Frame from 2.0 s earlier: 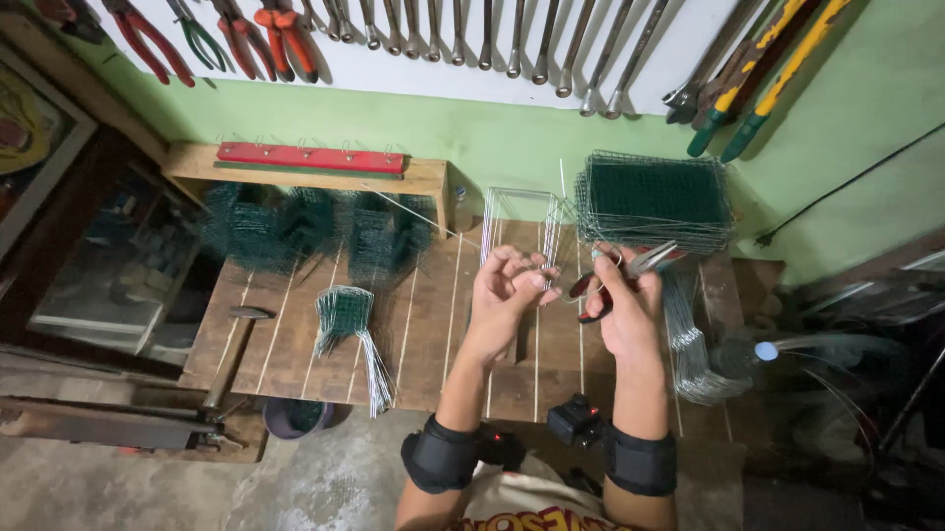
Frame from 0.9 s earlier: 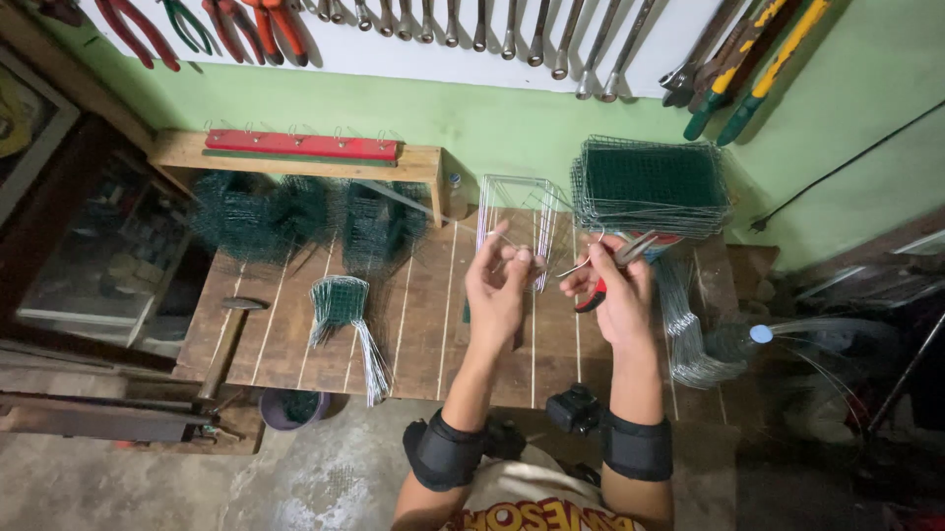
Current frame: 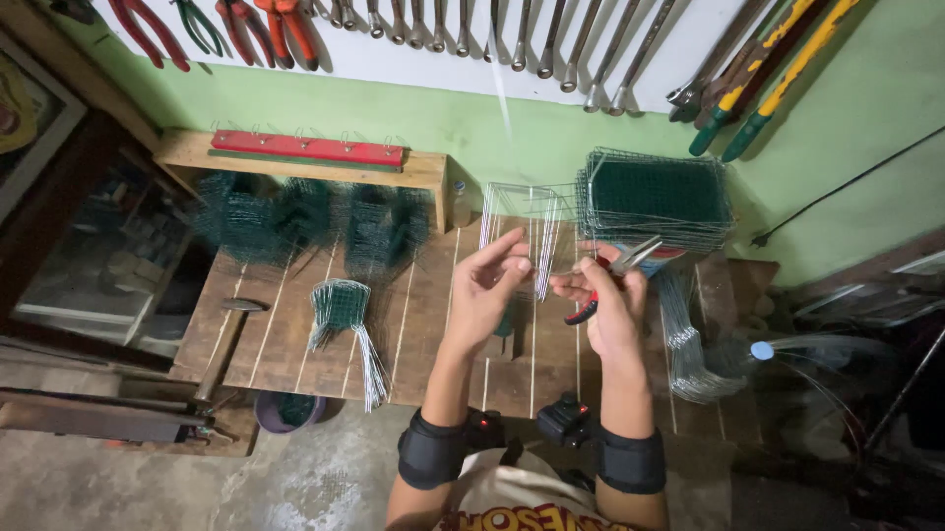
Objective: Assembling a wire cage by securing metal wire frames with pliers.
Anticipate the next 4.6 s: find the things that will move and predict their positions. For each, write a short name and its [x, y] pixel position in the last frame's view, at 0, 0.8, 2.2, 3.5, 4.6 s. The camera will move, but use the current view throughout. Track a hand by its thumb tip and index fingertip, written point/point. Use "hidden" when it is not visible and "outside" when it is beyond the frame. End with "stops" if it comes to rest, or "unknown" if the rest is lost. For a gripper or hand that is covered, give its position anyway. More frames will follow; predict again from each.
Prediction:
red-handled long-nose pliers: [616, 270] [609, 267] [632, 264] [611, 268] [522, 252]
bent wire frame with mesh panel: [554, 221] [563, 222] [574, 229] [542, 245] [463, 244]
left hand: [522, 266]/[520, 232] [529, 253]/[531, 234] [554, 266]/[550, 239] [545, 272]/[525, 256] [469, 264]/[461, 233]
right hand: [590, 260]/[586, 243] [600, 252]/[598, 251] [615, 251]/[612, 252] [589, 253]/[592, 227] [503, 236]/[490, 226]

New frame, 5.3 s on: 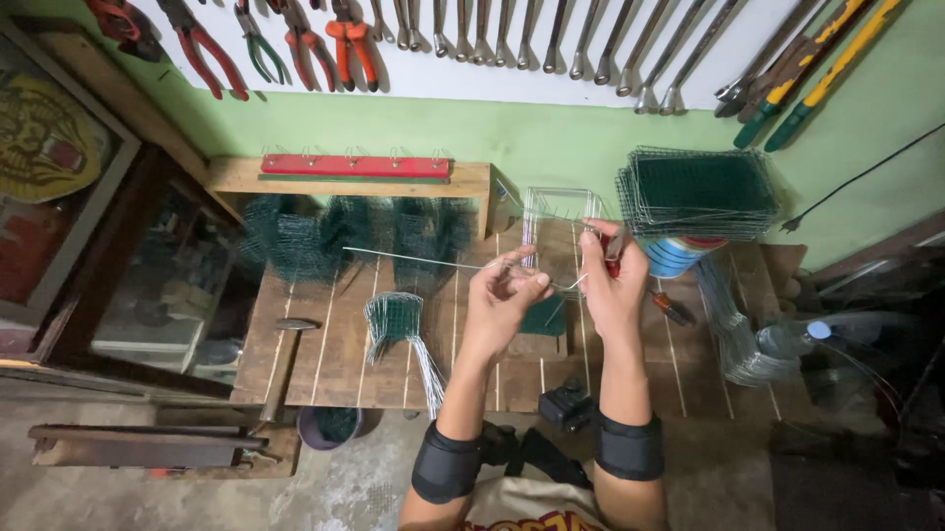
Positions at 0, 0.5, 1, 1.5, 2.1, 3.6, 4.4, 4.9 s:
red-handled long-nose pliers: [613, 255] [591, 255] [586, 251] [603, 257] [591, 261] [607, 264] [616, 253] [610, 251]
bent wire frame with mesh panel: [540, 251] [531, 248] [528, 245] [526, 244] [518, 250] [537, 256] stops
left hand: [542, 278]/[535, 249] [538, 279]/[530, 250] [532, 274]/[524, 245] [516, 266]/[507, 236] [513, 267]/[498, 244] [535, 281]/[517, 249] [538, 283]/[530, 257] [533, 280]/[525, 252]
right hand: [587, 237]/[584, 224] [568, 236]/[577, 219] [569, 231]/[581, 219] [579, 242]/[576, 228] [567, 250]/[564, 236] [588, 252]/[583, 238] [592, 229]/[587, 224] [588, 229]/[580, 221]

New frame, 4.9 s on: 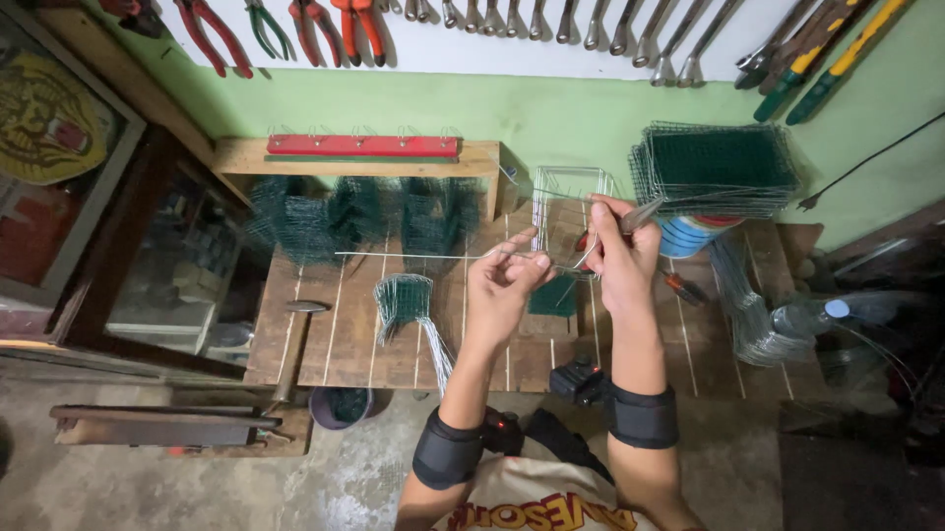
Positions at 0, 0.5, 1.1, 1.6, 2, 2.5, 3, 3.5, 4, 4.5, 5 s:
red-handled long-nose pliers: [620, 230] [629, 240] [604, 284] [593, 262] [595, 265] [596, 273] [596, 275] [604, 272] [631, 246] [622, 253] [595, 261]
bent wire frame with mesh panel: [549, 230] [547, 221] [533, 217] [534, 220] [535, 220] [537, 224] [538, 226] [542, 227] [548, 229] [528, 239] [522, 212]
left hand: [542, 260]/[534, 232] [536, 254]/[525, 230] [533, 250]/[521, 230] [526, 253]/[518, 233] [529, 253]/[520, 232] [531, 257]/[523, 232] [531, 258]/[522, 232] [537, 261]/[527, 237] [529, 259]/[518, 232] [514, 253]/[488, 215] [532, 258]/[519, 224]
right hand: [599, 208]/[590, 200] [608, 221]/[605, 196] [563, 261]/[566, 246] [554, 262]/[559, 244] [556, 265]/[560, 248] [557, 271]/[562, 256] [571, 265]/[563, 259] [576, 264]/[565, 262] [605, 225]/[603, 206] [581, 239]/[583, 235] [563, 256]/[555, 250]

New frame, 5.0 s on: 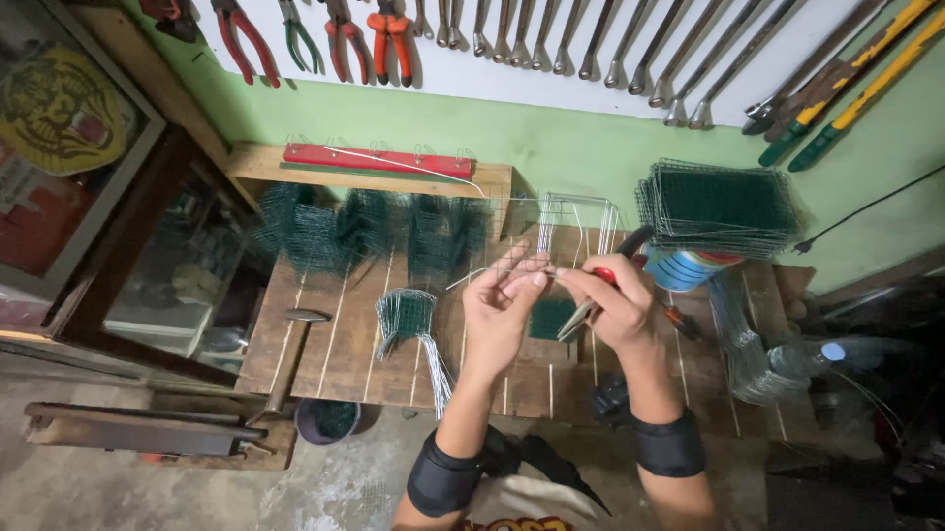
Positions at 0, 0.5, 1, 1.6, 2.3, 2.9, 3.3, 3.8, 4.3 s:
red-handled long-nose pliers: [601, 286] [601, 291] [597, 301] [602, 293] [566, 308] [588, 287] [606, 285] [631, 269] [665, 245]
bent wire frame with mesh panel: [532, 235] [536, 240] [536, 242] [535, 253] [542, 230] [564, 224] [571, 237] [597, 221] [615, 224]
left hand: [539, 280]/[527, 246] [541, 287]/[528, 255] [544, 290]/[531, 260] [550, 291]/[540, 270] [551, 272]/[517, 234] [578, 260]/[564, 243] [587, 261]/[575, 250] [599, 257]/[583, 236] [628, 262]/[611, 231]
right hand: [569, 279]/[563, 273] [560, 287]/[568, 276] [555, 287]/[570, 283] [569, 290]/[579, 290] [579, 287]/[557, 307] [596, 270]/[573, 276] [613, 266]/[594, 291] [633, 263]/[624, 259] [644, 252]/[660, 238]

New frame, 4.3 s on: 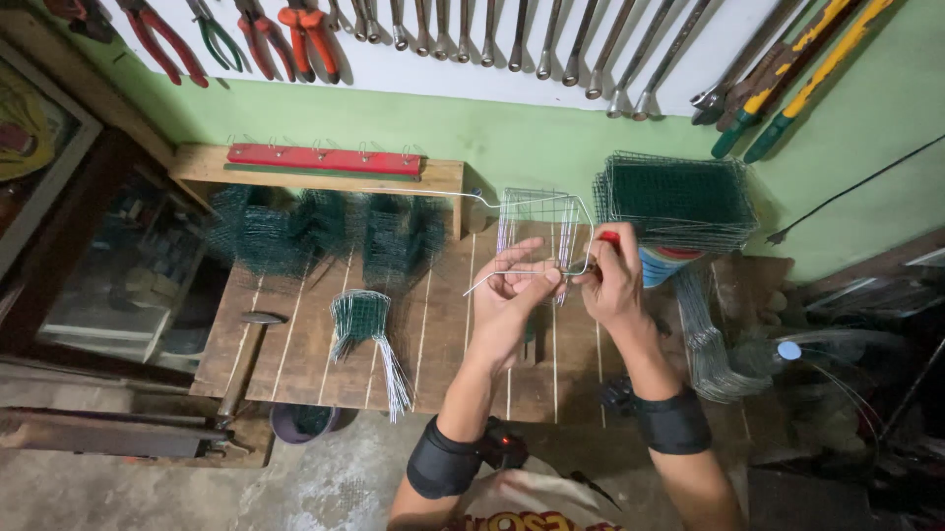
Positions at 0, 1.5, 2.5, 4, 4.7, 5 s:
red-handled long-nose pliers: [595, 257] [584, 271] [588, 269] [578, 294] [596, 277] [601, 272]
bent wire frame with mesh panel: [542, 236] [534, 241] [540, 244] [545, 261] [548, 240] [548, 243]
left hand: [553, 276]/[540, 242] [555, 284]/[544, 263] [561, 286]/[546, 267] [556, 284]/[547, 274] [551, 280]/[536, 246] [551, 283]/[538, 247]
right hand: [570, 265]/[593, 248] [577, 283]/[564, 266] [576, 285]/[570, 268] [578, 289]/[567, 284] [569, 287]/[591, 260] [572, 291]/[590, 263]

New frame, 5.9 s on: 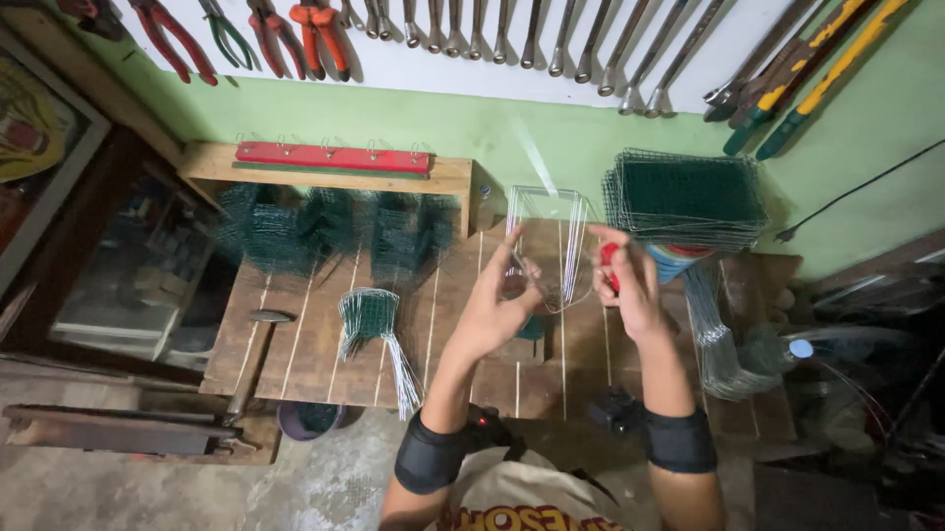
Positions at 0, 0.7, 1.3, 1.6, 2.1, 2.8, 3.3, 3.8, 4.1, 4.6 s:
red-handled long-nose pliers: [610, 267] [593, 279] [550, 296] [543, 292] [546, 294] [553, 299] [565, 287] [562, 277] [557, 275] [541, 281]
bent wire frame with mesh panel: [555, 258] [563, 231] [553, 236] [557, 245] [559, 247] [583, 264] [579, 269] [582, 272] [578, 269] [557, 258]
left hand: [537, 293]/[520, 225] [522, 276]/[525, 243] [503, 280]/[504, 244] [517, 285]/[518, 251] [518, 286]/[518, 251] [517, 296]/[533, 272] [531, 308]/[536, 267] [531, 309]/[538, 266] [526, 312]/[535, 267] [509, 301]/[513, 262]
right hand: [622, 247]/[599, 234] [581, 260]/[587, 267] [556, 300]/[539, 293] [535, 291]/[540, 289] [538, 289]/[543, 296] [545, 294]/[547, 305] [540, 297]/[552, 268] [540, 316]/[548, 273] [538, 311]/[538, 262] [523, 302]/[526, 275]

